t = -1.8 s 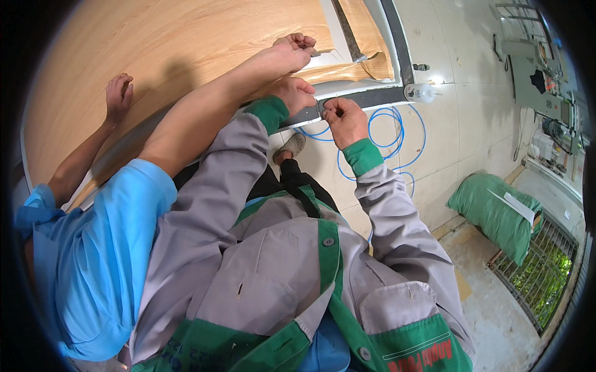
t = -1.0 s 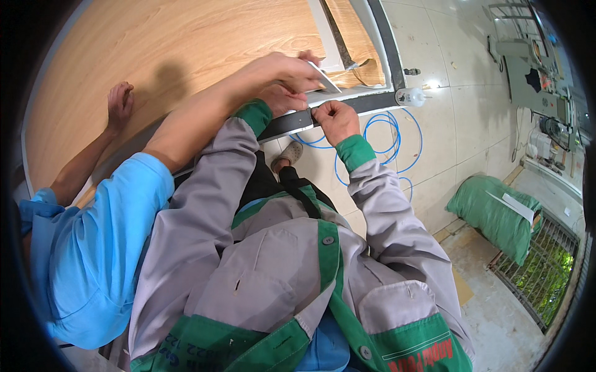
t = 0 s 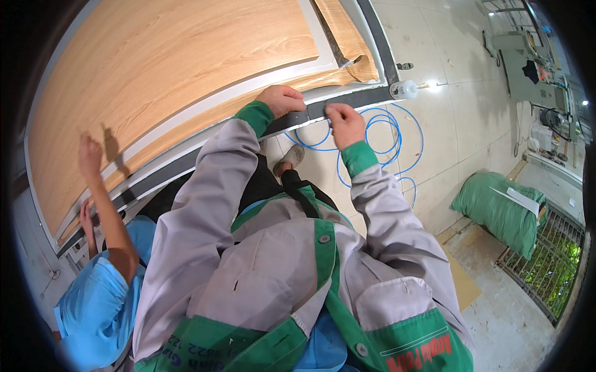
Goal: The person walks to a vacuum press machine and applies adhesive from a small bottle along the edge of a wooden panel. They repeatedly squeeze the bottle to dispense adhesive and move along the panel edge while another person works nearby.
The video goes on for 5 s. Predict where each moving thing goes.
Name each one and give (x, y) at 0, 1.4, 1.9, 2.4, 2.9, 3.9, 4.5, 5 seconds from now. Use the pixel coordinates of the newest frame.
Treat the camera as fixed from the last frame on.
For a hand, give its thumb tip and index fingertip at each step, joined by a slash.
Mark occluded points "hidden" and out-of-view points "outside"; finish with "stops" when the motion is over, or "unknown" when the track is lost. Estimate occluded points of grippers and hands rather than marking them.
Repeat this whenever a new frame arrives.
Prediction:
small white glue bottle: (405, 90) (400, 105) (317, 160) (315, 147) (319, 139) (320, 140) (320, 137) (319, 130)
right hand: (327, 110)/(328, 108) (382, 104)/(398, 101) (307, 166)/(325, 158) (305, 154)/(323, 147) (310, 148)/(329, 140) (311, 150)/(331, 140) (313, 149)/(330, 138) (308, 140)/(327, 140)

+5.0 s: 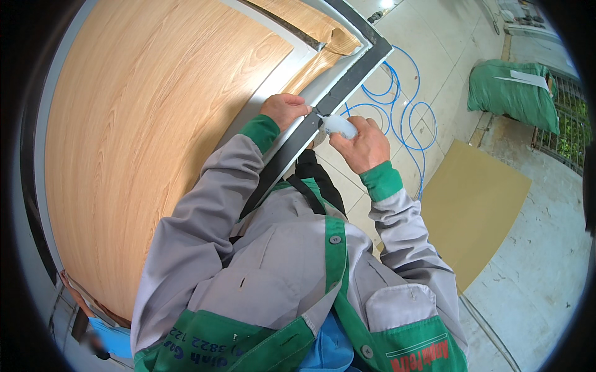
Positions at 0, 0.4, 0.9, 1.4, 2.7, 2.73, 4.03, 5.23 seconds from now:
small white glue bottle: (340, 126) (341, 125) (342, 124) (344, 125) (342, 121) (342, 120) (354, 118) (337, 77)
right hand: (334, 138)/(349, 127) (336, 132)/(350, 134) (332, 136)/(352, 121) (340, 134)/(353, 124) (339, 129)/(351, 118) (339, 130)/(351, 118) (350, 132)/(354, 111) (348, 86)/(326, 71)

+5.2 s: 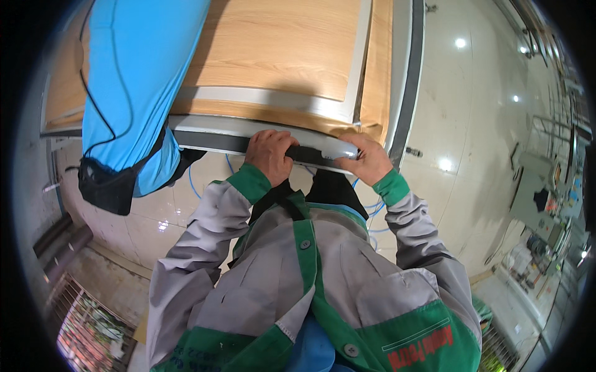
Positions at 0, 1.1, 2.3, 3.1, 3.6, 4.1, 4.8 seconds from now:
small white glue bottle: (341, 150) (321, 131) (320, 132) (314, 133) (330, 121) (340, 118) (346, 121)
left hand: (284, 157)/(294, 144) (289, 156)/(291, 138) (301, 144)/(284, 142) (302, 141)/(290, 139) (302, 140)/(287, 141) stops
right hand: (339, 162)/(341, 138) (327, 140)/(320, 123) (326, 139)/(315, 120) (322, 138)/(312, 121) (337, 130)/(327, 111) (346, 130)/(339, 109) (350, 133)/(342, 111)

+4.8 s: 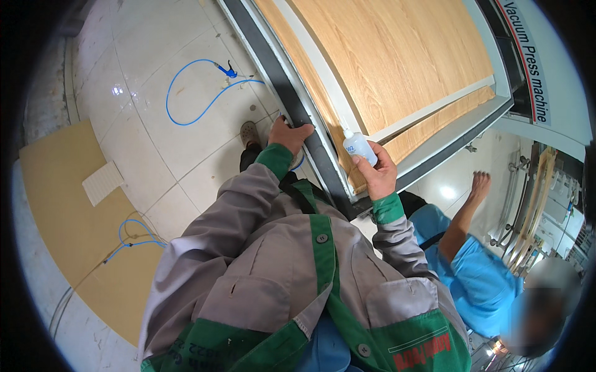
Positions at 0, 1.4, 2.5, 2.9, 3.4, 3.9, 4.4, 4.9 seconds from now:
small white glue bottle: (359, 149) (352, 144) (340, 138) (342, 139) (357, 142) (356, 141) (353, 139) (359, 139)
right hand: (355, 159)/(363, 141) (347, 153)/(355, 136) (340, 147)/(349, 129) (340, 149)/(350, 131) (351, 151)/(361, 136) (351, 150)/(360, 135) (349, 149)/(356, 136) (353, 149)/(362, 136)

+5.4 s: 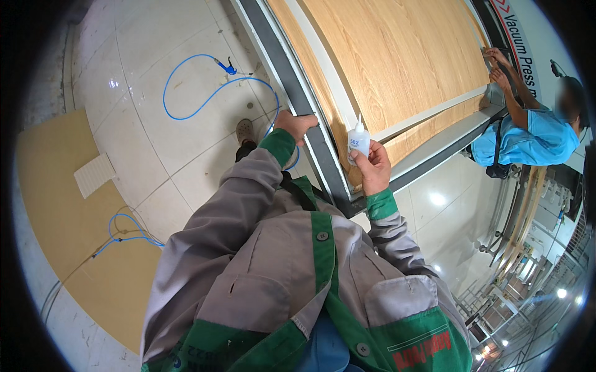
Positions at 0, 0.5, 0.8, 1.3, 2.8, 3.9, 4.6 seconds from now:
small white glue bottle: (359, 143) (358, 144) (359, 145) (363, 152) (194, 2) hidden hidden
left hand: (312, 122)/(304, 121) (314, 120)/(300, 128) (313, 122)/(293, 122) (310, 120)/(300, 117) (124, 76)/(129, 84) (99, 24)/(100, 29) unknown
right hand: (353, 152)/(361, 142) (353, 152)/(362, 142) (353, 154)/(362, 144) (357, 161)/(365, 151) (184, 13)/(196, 3) unknown

